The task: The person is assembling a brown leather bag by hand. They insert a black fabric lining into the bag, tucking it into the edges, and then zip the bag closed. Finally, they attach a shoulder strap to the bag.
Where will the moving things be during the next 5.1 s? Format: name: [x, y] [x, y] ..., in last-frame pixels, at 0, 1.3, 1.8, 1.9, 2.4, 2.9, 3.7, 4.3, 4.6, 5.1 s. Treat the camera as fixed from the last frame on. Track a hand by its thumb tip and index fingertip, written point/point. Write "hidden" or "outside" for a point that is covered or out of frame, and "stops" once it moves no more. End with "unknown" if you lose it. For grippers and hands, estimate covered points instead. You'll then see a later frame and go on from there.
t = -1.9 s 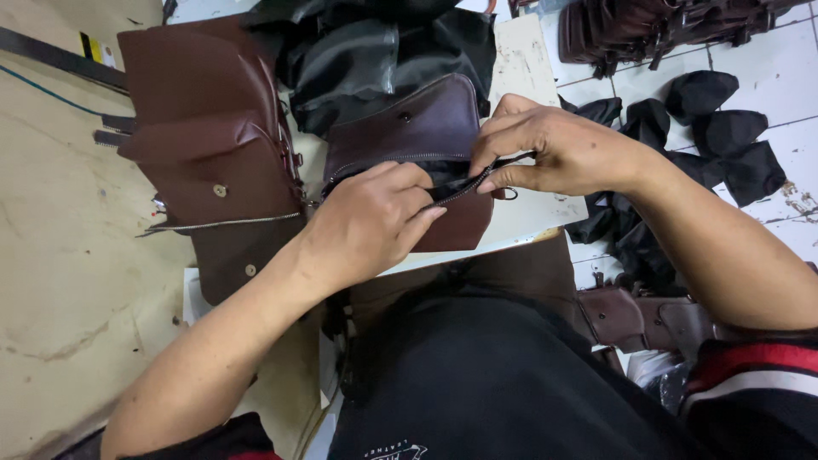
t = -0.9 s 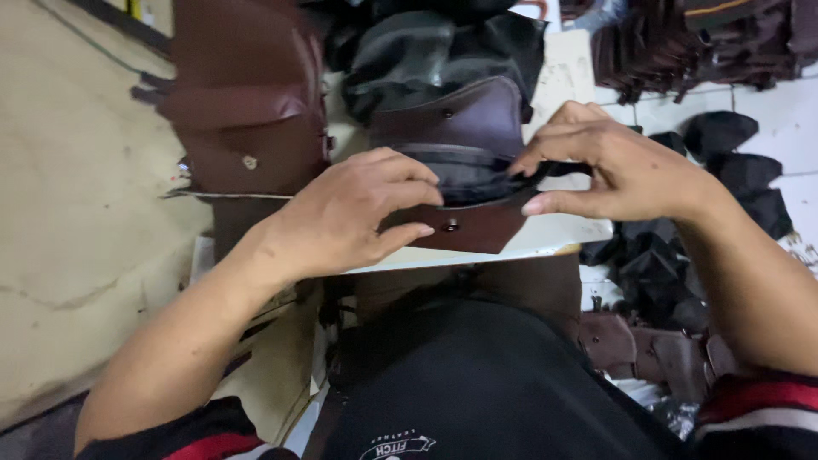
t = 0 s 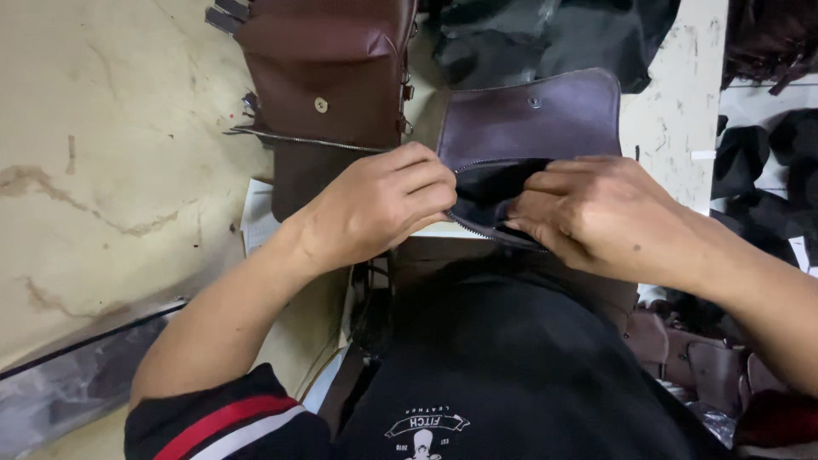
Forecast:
small brown leather bag with black lining: [524, 176] [524, 169] [525, 154] [525, 154] [524, 155] [522, 157] [535, 143] [542, 138] [545, 134] [551, 137]
left hand: [458, 205]/[439, 207] [484, 186]/[480, 191] [481, 177]/[486, 165] [486, 175]/[488, 163] [498, 165]/[499, 159] [512, 169]/[514, 155] [527, 175]/[529, 161] [541, 184]/[542, 177] [537, 187]/[535, 180] [534, 188]/[533, 181]
right hand: [518, 219]/[521, 218] [522, 156]/[531, 152] [546, 180]/[541, 176] [552, 179]/[537, 173] [559, 174]/[535, 161] [558, 171]/[532, 160] [585, 177]/[551, 166] [595, 187]/[556, 173] [629, 178]/[602, 173] [624, 184]/[601, 175]

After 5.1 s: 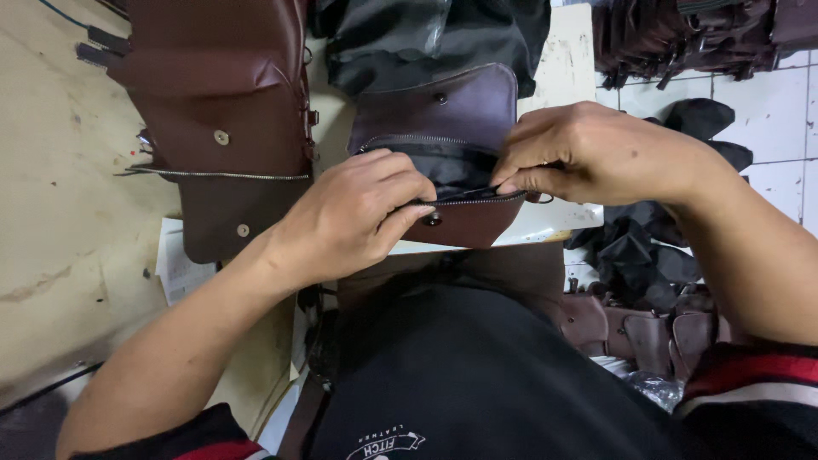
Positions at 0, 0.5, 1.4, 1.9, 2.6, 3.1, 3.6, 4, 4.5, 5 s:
left hand: [429, 207]/[428, 200] [431, 209]/[435, 204] [465, 213]/[475, 205] [469, 225]/[460, 229] [456, 223]/[450, 238] [459, 227]/[459, 227] [455, 222]/[466, 221] [478, 222]/[482, 215] [484, 221]/[479, 214] [485, 217]/[469, 233]
right hand: [508, 195]/[490, 188] [509, 204]/[495, 205] [520, 215]/[490, 213] [530, 227]/[502, 201] [514, 206]/[551, 209] [539, 245]/[506, 208] [527, 220]/[510, 209] [522, 224]/[507, 213] [517, 230]/[496, 216] [518, 226]/[514, 213]

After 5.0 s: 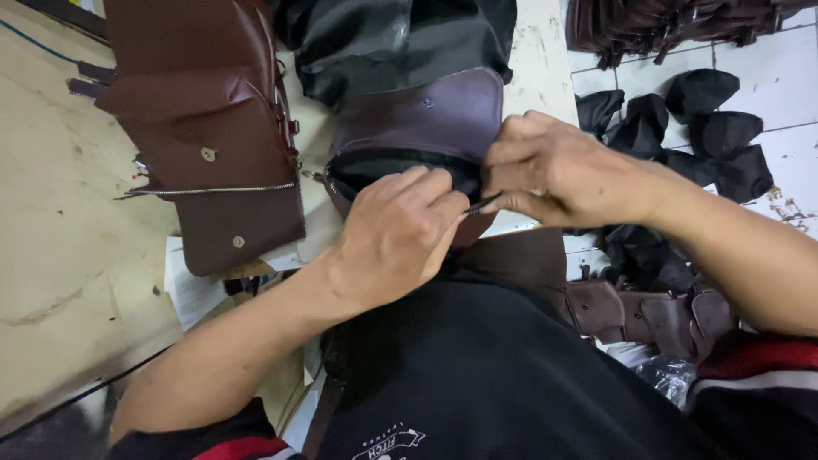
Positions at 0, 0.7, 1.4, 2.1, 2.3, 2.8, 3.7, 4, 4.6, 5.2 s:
small brown leather bag with black lining: [413, 160] [424, 156] [427, 156] [425, 161] [428, 164] [432, 167] [443, 149] [444, 150] [441, 156] [443, 165]
left hand: [456, 206]/[441, 223] [456, 198]/[455, 207] [457, 200]/[464, 211] [467, 221]/[466, 218] [462, 215]/[461, 219] [464, 220]/[458, 230] [417, 205]/[436, 198] [417, 197]/[432, 193] [433, 209]/[438, 210] [372, 206]/[384, 214]
right hand: [489, 211]/[486, 200] [509, 191]/[486, 186] [522, 210]/[517, 197] [505, 223]/[499, 195] [506, 197]/[510, 209] [500, 212]/[488, 215] [523, 196]/[495, 181] [518, 190]/[491, 178] [460, 201]/[451, 195] [482, 210]/[478, 209]

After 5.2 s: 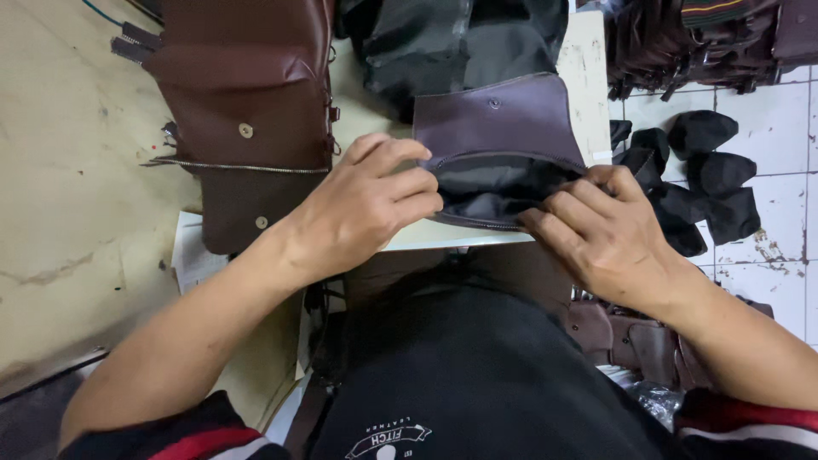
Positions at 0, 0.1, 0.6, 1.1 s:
left hand: [419, 196]/[431, 206] [429, 200]/[436, 206] [418, 187]/[423, 213] [432, 216]/[441, 220]
right hand: [529, 211]/[524, 209] [502, 228]/[498, 204] [511, 220]/[539, 234] [548, 250]/[561, 230]

